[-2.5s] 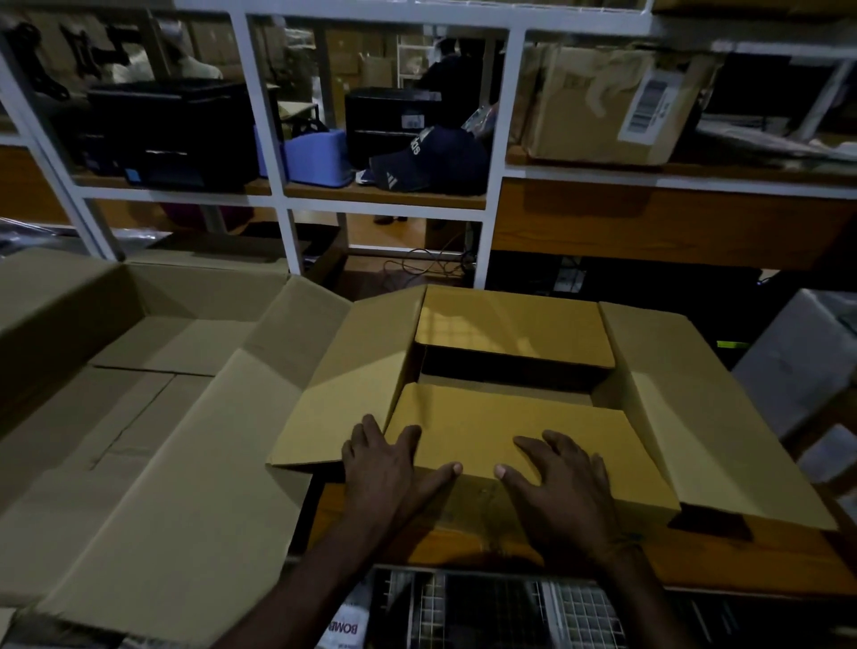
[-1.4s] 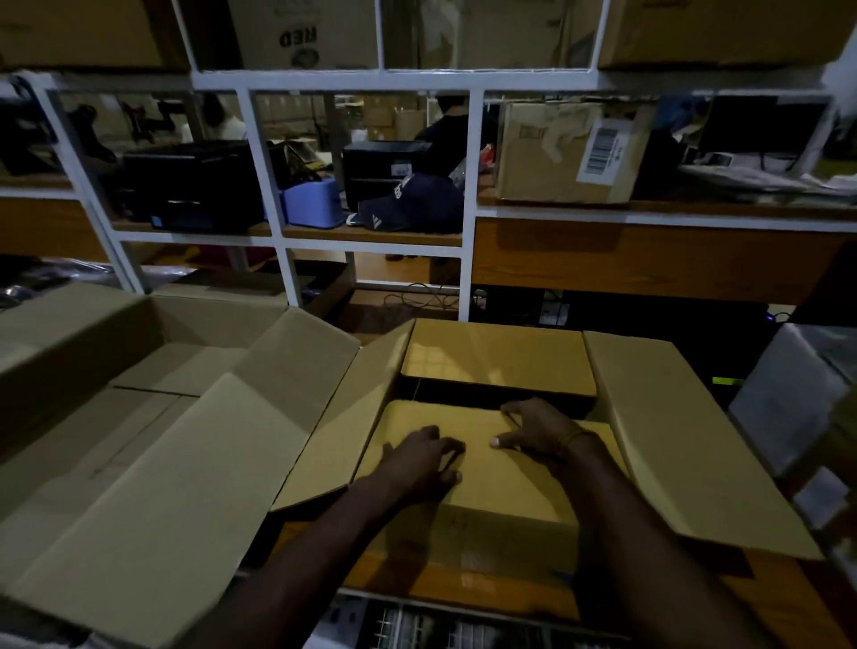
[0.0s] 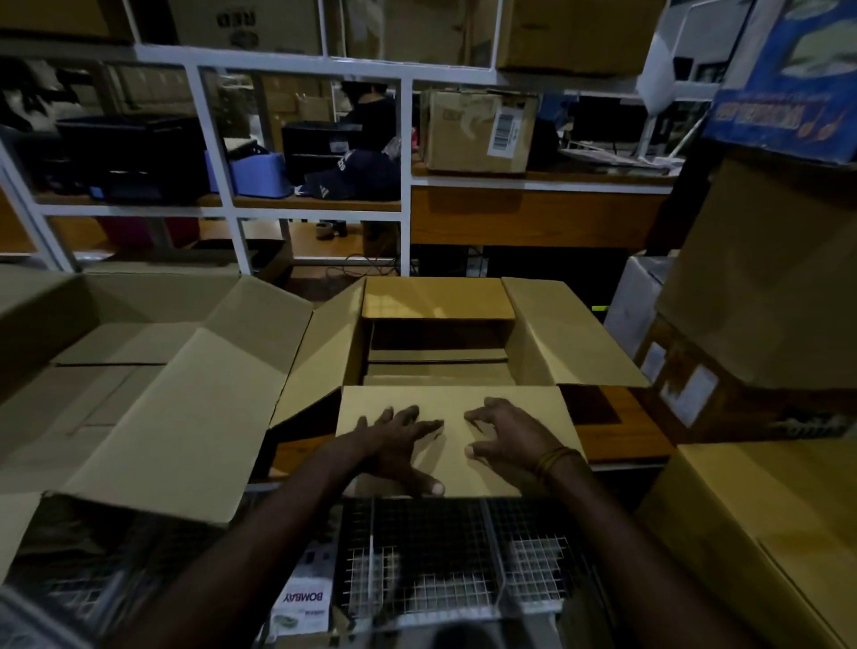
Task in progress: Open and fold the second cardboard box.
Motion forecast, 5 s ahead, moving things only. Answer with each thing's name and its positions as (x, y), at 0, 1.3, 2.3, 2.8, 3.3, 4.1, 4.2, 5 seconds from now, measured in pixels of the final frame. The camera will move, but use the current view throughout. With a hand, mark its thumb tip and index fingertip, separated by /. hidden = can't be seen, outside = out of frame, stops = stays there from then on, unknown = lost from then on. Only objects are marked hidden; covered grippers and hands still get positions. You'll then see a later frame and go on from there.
wide tan cardboard box: (439, 368) (468, 404) (474, 375) (473, 369) (473, 376) (475, 394) (480, 396) (485, 428)
left hand: (434, 488)/(436, 416) (464, 448)/(457, 449) (464, 352)/(455, 303) (443, 321)/(443, 278) (451, 328)/(449, 289) (446, 345)/(433, 310) (434, 359)/(421, 322) (436, 465)/(412, 443)
right hand: (468, 450)/(468, 407) (501, 453)/(506, 454) (478, 351)/(495, 301) (506, 312)/(502, 277) (501, 324)/(495, 291) (519, 348)/(515, 310) (527, 357)/(526, 319) (552, 480)/(571, 451)

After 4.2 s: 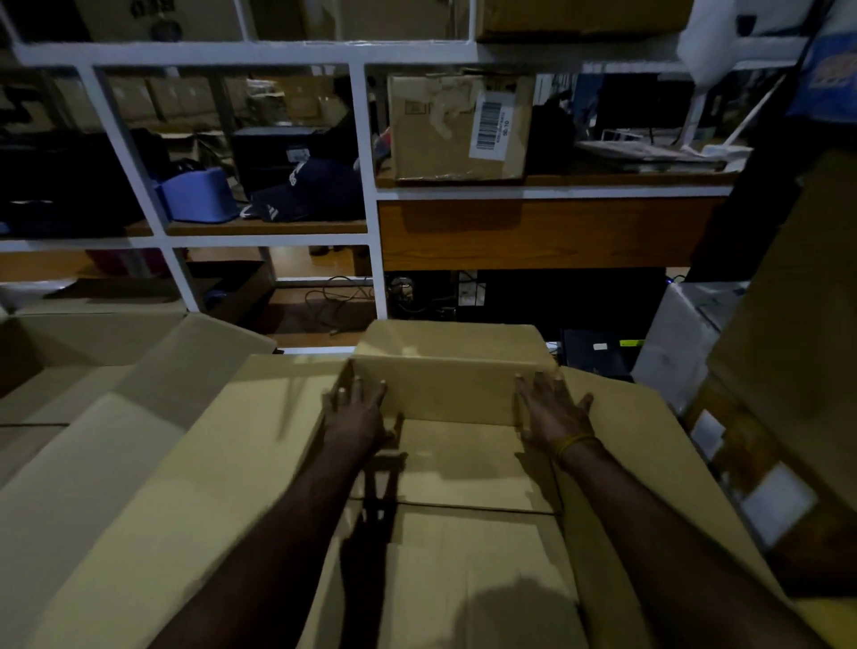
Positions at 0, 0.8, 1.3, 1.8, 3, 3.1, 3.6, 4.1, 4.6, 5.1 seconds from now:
wide tan cardboard box: (455, 488) (426, 601) (409, 637) (414, 574) outside outside outside outside outside outside
left hand: (394, 435)/(380, 382) outside/(318, 612) outside outside/(289, 618) outside outside outside outside outside outside
right hand: (523, 431)/(523, 376) outside/(567, 644) outside outside outside outside outside outside outside outside

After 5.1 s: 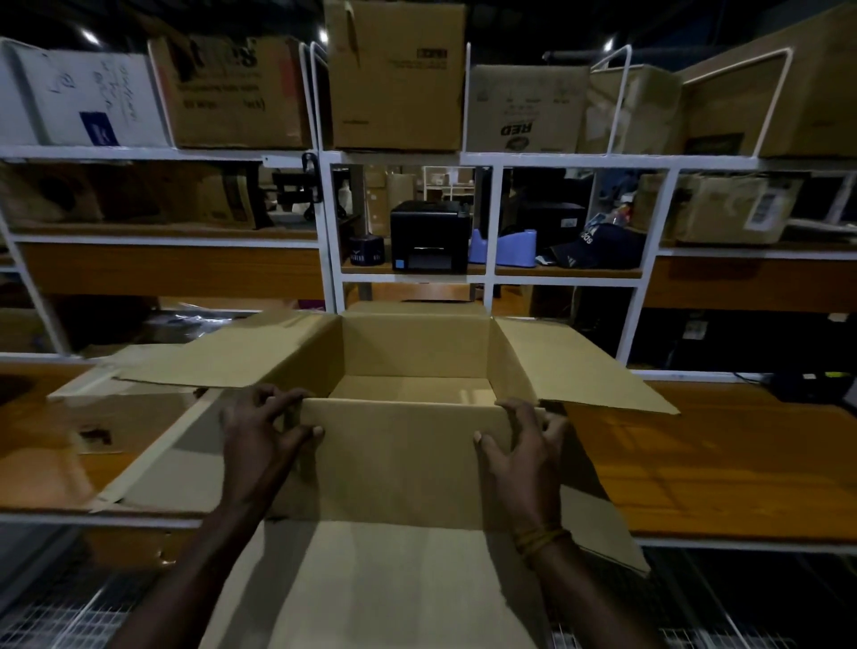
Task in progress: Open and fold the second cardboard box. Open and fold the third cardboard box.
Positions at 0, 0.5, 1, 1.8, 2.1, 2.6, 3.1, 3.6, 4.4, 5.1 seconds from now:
wide tan cardboard box: (408, 395) (408, 428) (406, 442) (408, 458) (412, 464) (411, 463) (412, 455) (412, 449) (428, 445) (553, 420)
left hand: (314, 431)/(307, 398) (321, 467)/(317, 438) (316, 479)/(312, 450) (340, 524)/(324, 477) (342, 521)/(323, 487) (339, 485)/(334, 486) (344, 493)/(339, 494) (410, 563)/(394, 481) (522, 536)/(515, 468) (804, 525)/(811, 467)
right hand: (480, 432)/(497, 402) (474, 472)/(492, 438) (477, 480)/(506, 443) (476, 513)/(494, 469) (483, 528)/(497, 483) (483, 528)/(499, 485) (474, 526)/(490, 491) (442, 545)/(465, 483) (530, 524)/(535, 484) (831, 519)/(846, 482)

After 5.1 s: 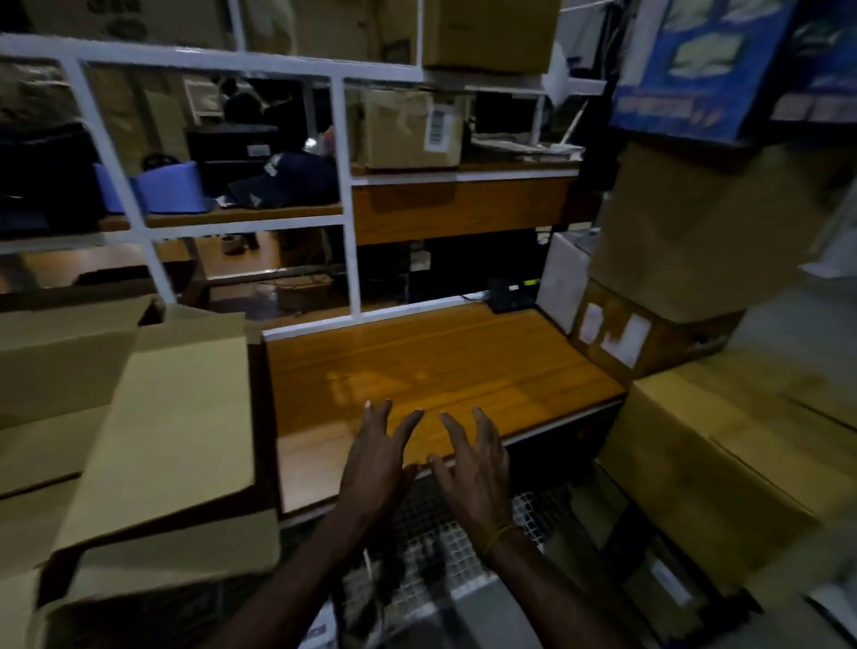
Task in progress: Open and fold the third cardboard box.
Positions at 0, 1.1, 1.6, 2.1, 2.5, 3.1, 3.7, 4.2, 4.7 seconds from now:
yellow-brown taped cardboard box: (737, 462) (750, 380) (746, 377) (785, 393) (813, 391) (820, 357) (847, 354) outside outside
left hand: (423, 463)/(427, 404) (667, 434)/(686, 387) (670, 422)/(672, 389) (719, 398)/(704, 354) (731, 430)/(723, 366) (705, 427)/(723, 389) (728, 419)/(736, 387) (750, 425)/(763, 378) (770, 397)/(782, 352)
right hand: (442, 451)/(456, 409) (729, 500)/(780, 476) (737, 503)/(800, 479) (830, 479)/outside outside (810, 470)/outside (828, 494)/outside outside outside

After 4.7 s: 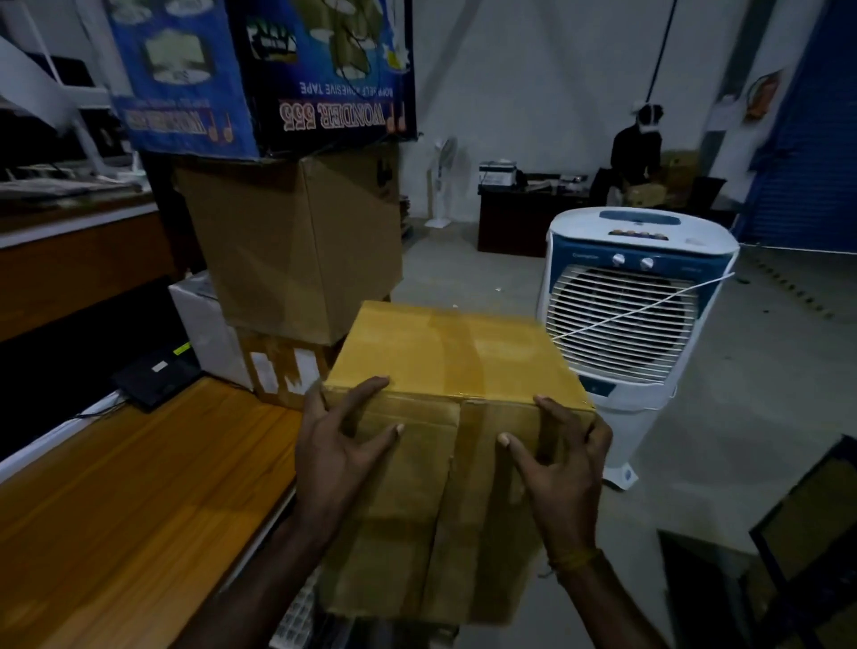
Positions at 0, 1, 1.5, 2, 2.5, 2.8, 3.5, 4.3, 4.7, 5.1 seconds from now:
yellow-brown taped cardboard box: (449, 442) (3, 507) outside outside outside outside outside outside outside outside
left hand: (402, 424)/(388, 378) outside unknown
right hand: (503, 440)/(539, 399) (132, 437)/(164, 352) unknown

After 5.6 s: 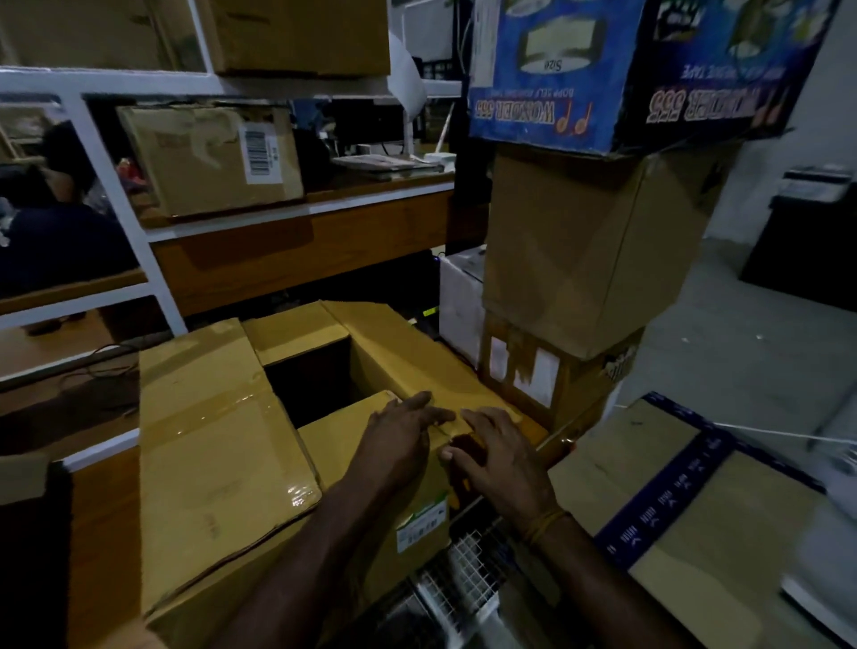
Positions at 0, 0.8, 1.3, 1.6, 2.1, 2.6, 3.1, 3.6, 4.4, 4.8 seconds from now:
yellow-brown taped cardboard box: (308, 448) (314, 451) (316, 447) (314, 442) (275, 461) (281, 461) (272, 461) (287, 476) (320, 475) (324, 468)
left hand: (422, 425)/(453, 408) (401, 475)/(408, 444) (318, 544)/(300, 489) (273, 552)/(247, 483) (180, 583)/(153, 536) (146, 577)/(135, 547) (199, 535)/(186, 468) (160, 447)/(151, 390) outside/(309, 556) (290, 581)/(272, 525)
right hand: (446, 445)/(461, 408) (415, 458)/(412, 422) (355, 478)/(340, 457) (266, 507)/(228, 449) (154, 572)/(64, 529) (144, 569)/(113, 526) (221, 483)/(216, 414) (249, 393)/(247, 368) (355, 564)/(315, 492) (357, 530)/(344, 494)

